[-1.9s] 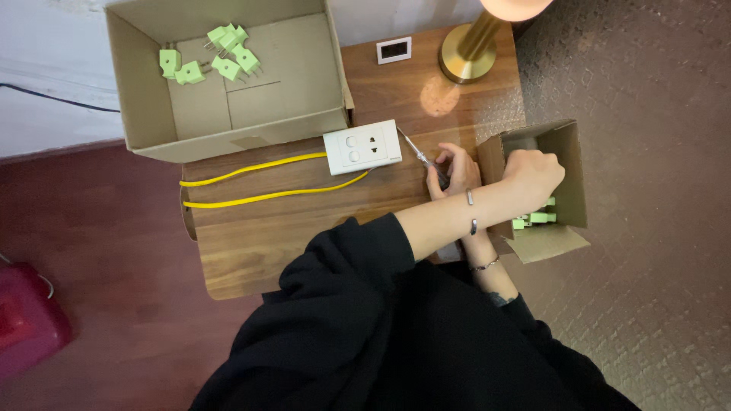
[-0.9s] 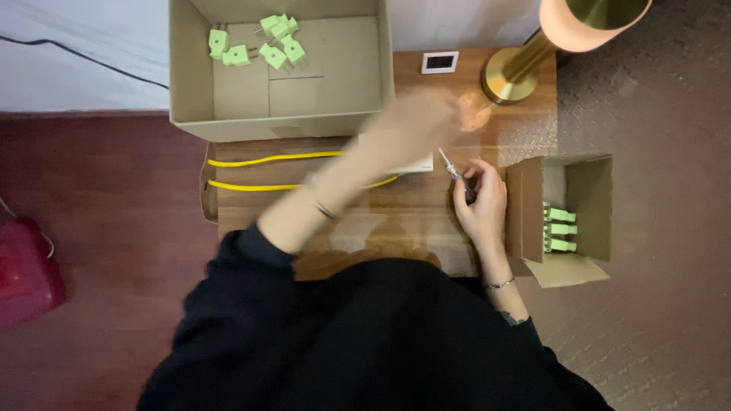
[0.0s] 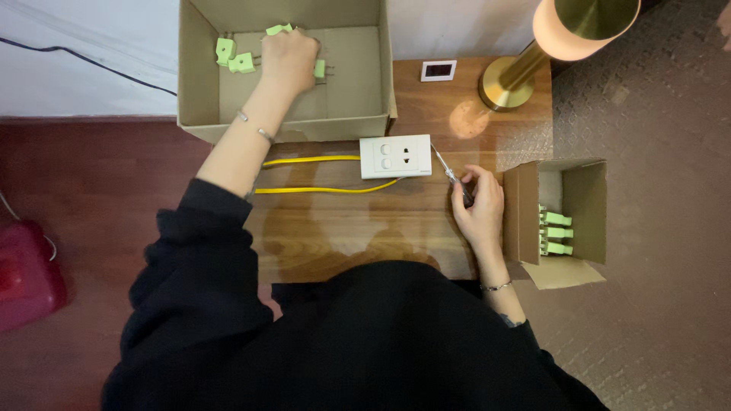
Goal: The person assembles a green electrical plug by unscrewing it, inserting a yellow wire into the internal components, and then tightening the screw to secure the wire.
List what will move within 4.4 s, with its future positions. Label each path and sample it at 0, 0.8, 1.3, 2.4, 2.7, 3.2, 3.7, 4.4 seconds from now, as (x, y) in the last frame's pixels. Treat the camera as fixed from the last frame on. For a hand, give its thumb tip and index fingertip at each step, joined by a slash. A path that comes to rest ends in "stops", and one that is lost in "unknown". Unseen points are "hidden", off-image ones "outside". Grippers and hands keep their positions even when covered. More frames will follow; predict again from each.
green plug body: (318, 70) (402, 208) (402, 204) stops
clear tester screwdriver: (451, 175) (451, 175) (451, 176) (428, 192) (421, 191) (416, 194) (414, 196) (409, 204)
left hand: (302, 66)/(308, 58) (399, 223)/(398, 202) stops
right hand: (458, 184)/(465, 170) (456, 187)/(463, 170) (452, 189)/(465, 184) (415, 195)/(422, 187) (407, 193)/(416, 185) (403, 195)/(415, 189) (407, 197)/(403, 194) (396, 209)/(407, 198)

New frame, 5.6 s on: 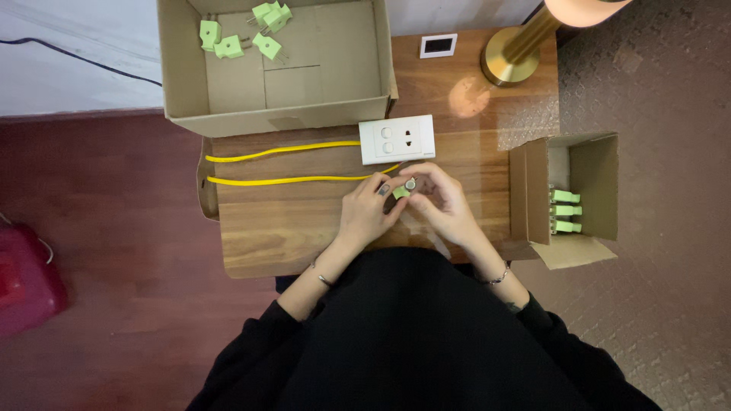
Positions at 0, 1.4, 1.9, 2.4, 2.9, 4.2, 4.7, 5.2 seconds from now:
clear tester screwdriver: (409, 186) (418, 183) (419, 192) (415, 184) (422, 185) (461, 144) stops
right hand: (411, 195)/(404, 169) (421, 183)/(404, 180) (399, 199)/(412, 184) (407, 189)/(406, 177) (412, 188)/(411, 178) (450, 174)/(447, 171) (428, 183)/(423, 178) (433, 178)/(422, 173)

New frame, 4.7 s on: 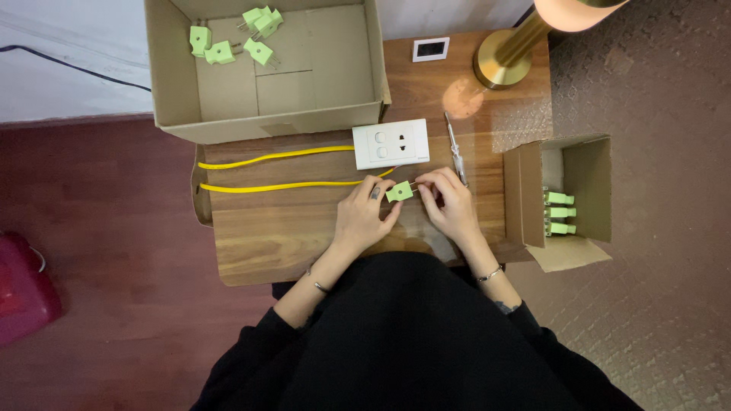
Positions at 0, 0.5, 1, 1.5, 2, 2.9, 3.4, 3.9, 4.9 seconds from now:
right hand: (422, 186)/(417, 182) (427, 182)/(416, 177) (403, 212)/(405, 193) (405, 215)/(404, 195) (416, 196)/(417, 176) (421, 190)/(409, 182) (419, 188)/(413, 182) (423, 187)/(421, 183) (417, 197)/(416, 198)

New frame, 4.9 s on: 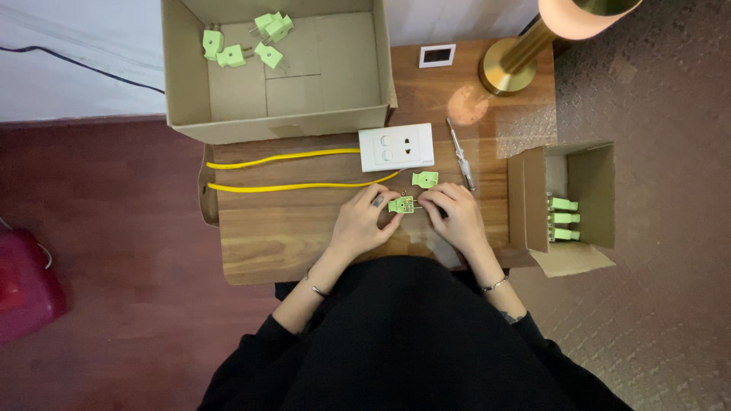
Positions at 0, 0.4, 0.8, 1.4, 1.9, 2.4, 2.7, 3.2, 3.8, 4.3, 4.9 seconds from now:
yellow wire: (305, 185) (305, 185) (305, 185) (305, 185) (305, 185) (305, 185) (305, 185) (305, 185) (305, 185) (305, 195) (301, 203)
left hand: (398, 218)/(398, 199) (398, 218)/(397, 199) (399, 216)/(398, 199) (398, 218)/(399, 199) (398, 218)/(398, 199) (399, 217)/(398, 199) (398, 217)/(398, 199) (399, 217)/(398, 198) (380, 194)/(388, 183) (386, 193)/(390, 186) (388, 214)/(388, 209)
right hand: (422, 200)/(421, 201) (430, 195)/(427, 195) (428, 196)/(427, 194) (417, 210)/(417, 207) (417, 211)/(418, 208) (425, 201)/(426, 201) (426, 202)/(427, 200) (412, 212)/(413, 198) stops

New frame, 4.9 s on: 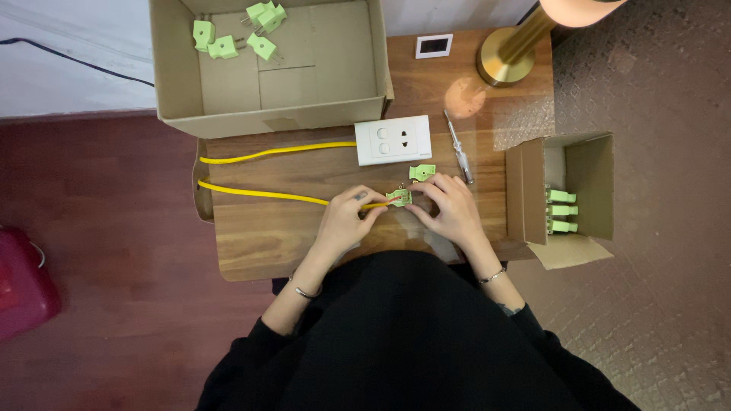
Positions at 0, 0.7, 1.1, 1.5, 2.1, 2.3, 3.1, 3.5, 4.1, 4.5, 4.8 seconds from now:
right hand: (408, 207)/(409, 191) (407, 206)/(410, 191) (408, 206)/(409, 190) (408, 207)/(409, 190) (424, 195)/(424, 192) (425, 194)/(425, 191) (417, 199)/(413, 200) (419, 198)/(412, 201) (416, 204)/(412, 200) (429, 188)/(432, 186) (429, 187)/(432, 186)

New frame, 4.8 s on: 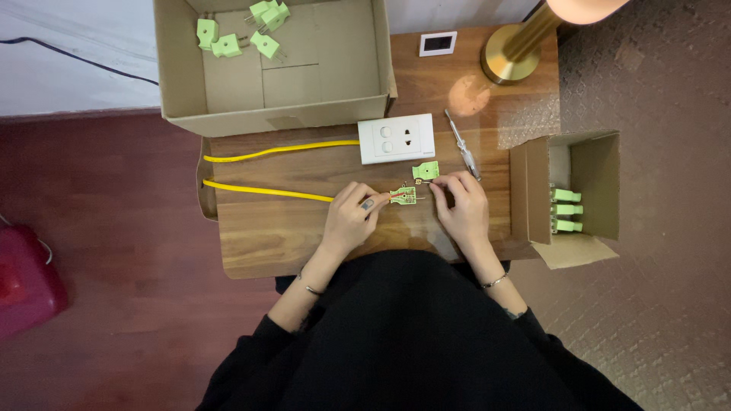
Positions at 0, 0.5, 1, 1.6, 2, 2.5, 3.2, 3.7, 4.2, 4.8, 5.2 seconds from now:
green plug cover: (426, 171) (426, 171) (426, 171) (426, 171) (425, 170) (425, 173) (432, 174) (429, 175) (427, 177) (404, 196) (403, 196)
right hand: (433, 185)/(435, 184) (423, 192)/(425, 192) (418, 193)/(417, 192) (415, 196)/(415, 193) (431, 183)/(428, 173) (430, 183)/(429, 173) (437, 182)/(438, 172) (433, 184)/(437, 165) (426, 189)/(431, 169) (407, 207)/(406, 187) (406, 207)/(405, 188)

